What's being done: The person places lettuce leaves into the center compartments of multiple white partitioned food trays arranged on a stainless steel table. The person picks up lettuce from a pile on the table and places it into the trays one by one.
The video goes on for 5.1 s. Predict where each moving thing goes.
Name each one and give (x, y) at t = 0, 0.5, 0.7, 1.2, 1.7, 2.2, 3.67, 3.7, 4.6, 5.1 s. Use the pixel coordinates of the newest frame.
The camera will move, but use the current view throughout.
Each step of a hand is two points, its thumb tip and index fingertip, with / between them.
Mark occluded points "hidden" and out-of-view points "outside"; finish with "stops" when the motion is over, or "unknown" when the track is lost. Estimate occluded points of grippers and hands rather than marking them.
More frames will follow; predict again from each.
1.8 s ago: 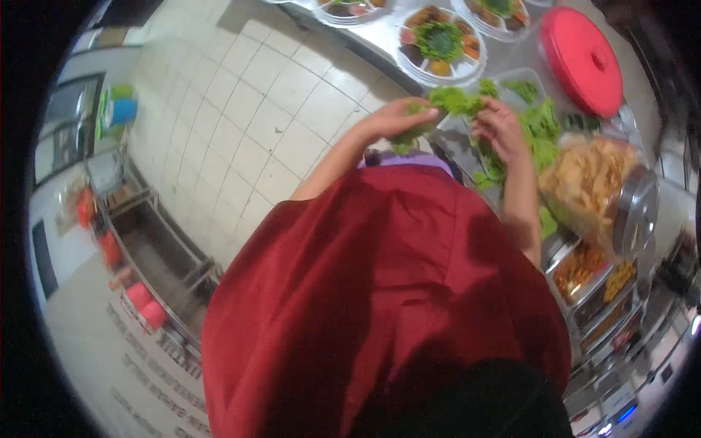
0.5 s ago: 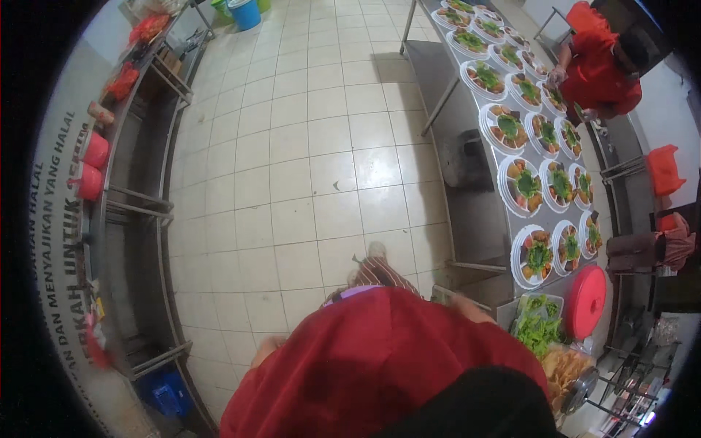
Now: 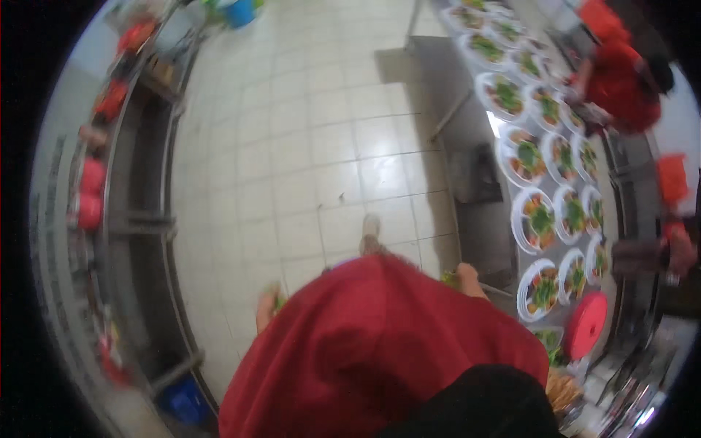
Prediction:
green lettuce leaf: (449, 279) (396, 120) (363, 77) (401, 16) (435, 3) outside (526, 32) (525, 32) (530, 14) (528, 15)
green lettuce leaf: (278, 303) (276, 139) (285, 85) (374, 19) outside outside hidden hidden hidden hidden
left hand: (276, 281)/(279, 288) (271, 129)/(270, 124) (277, 78)/(282, 77) (382, 12)/(384, 6) (430, 3)/(434, 2) outside (527, 27)/(529, 26) (527, 27)/(530, 26) (529, 10)/(531, 13) (527, 8)/(528, 11)
right hand: (456, 270)/(462, 270) (396, 112)/(402, 113) (366, 69)/(362, 65) (396, 9)/(399, 6) outside outside (529, 31)/(531, 35) (529, 31)/(531, 35) (531, 15)/(536, 18) (532, 18)/(534, 23)

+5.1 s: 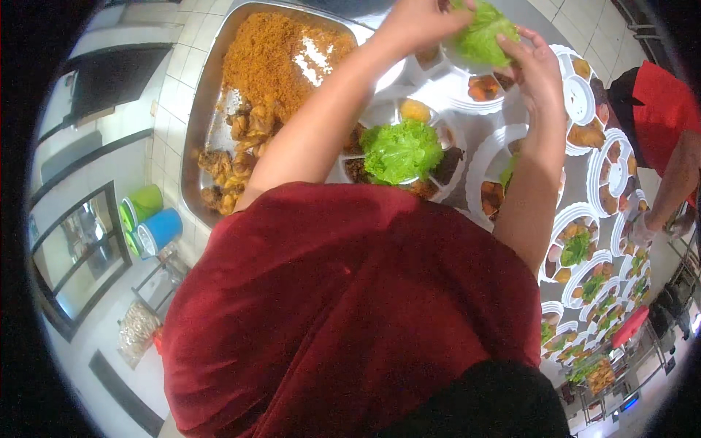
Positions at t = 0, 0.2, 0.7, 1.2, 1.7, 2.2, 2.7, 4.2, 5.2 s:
green lettuce leaf: (482, 36) (474, 45) (475, 44) (473, 37) (469, 51) (475, 51) (476, 50) (475, 50) (534, 78)
left hand: (470, 20)/(472, 14) (457, 20)/(461, 15) (453, 36)/(449, 29) (453, 34)/(453, 25) (460, 19)/(460, 16) (453, 10)/(453, 7) (478, 11)/outside (465, 5)/outside (470, 31)/(469, 33)
right hand: (502, 34)/(506, 29) (492, 47)/(502, 42) (498, 53)/(494, 42) (477, 55)/(470, 47) (490, 44)/(500, 42) (508, 48)/(515, 43) (502, 42)/(503, 31) (507, 43)/(518, 42) (565, 76)/(567, 68)

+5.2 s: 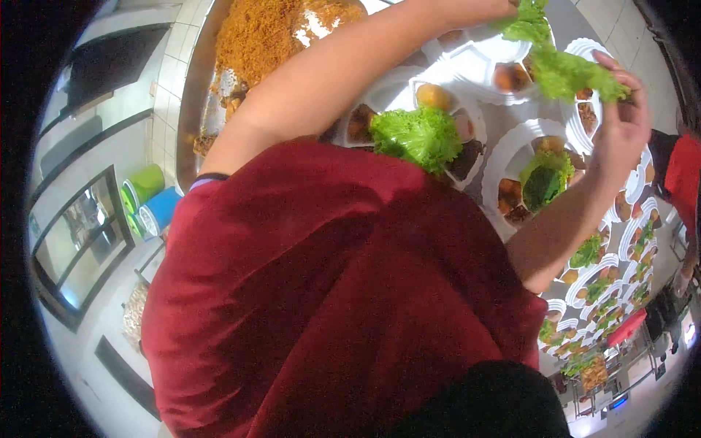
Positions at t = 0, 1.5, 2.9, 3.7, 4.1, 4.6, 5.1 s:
green lettuce leaf: (572, 74) (515, 34) (498, 38) (500, 26) (501, 31) (486, 41) (490, 34)
left hand: (496, 11)/(495, 13) (504, 29)/(506, 23) (475, 2)/(474, 3) (474, 1)/outside (488, 22)/(495, 23) (494, 21)/(521, 14) (473, 21)/(478, 11)
right hand: (606, 79)/(609, 71) (527, 37)/(538, 24) (517, 31)/(517, 21) (500, 28)/(497, 31) (497, 47)/(494, 40) (503, 49)/(494, 35) (503, 41)/(500, 46)

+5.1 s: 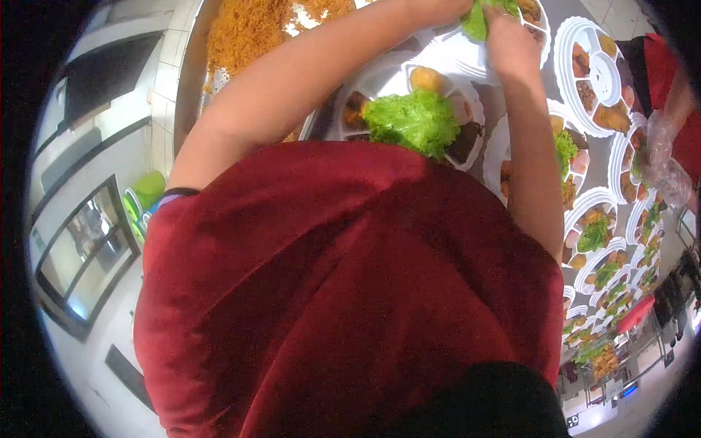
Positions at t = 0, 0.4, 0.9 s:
green lettuce leaf: (482, 16) (486, 9) (500, 18)
left hand: (464, 4)/outside (453, 10)/(454, 1) (474, 44)/(469, 20)
right hand: (496, 23)/(494, 28) (489, 13)/(490, 20) (537, 31)/(530, 18)

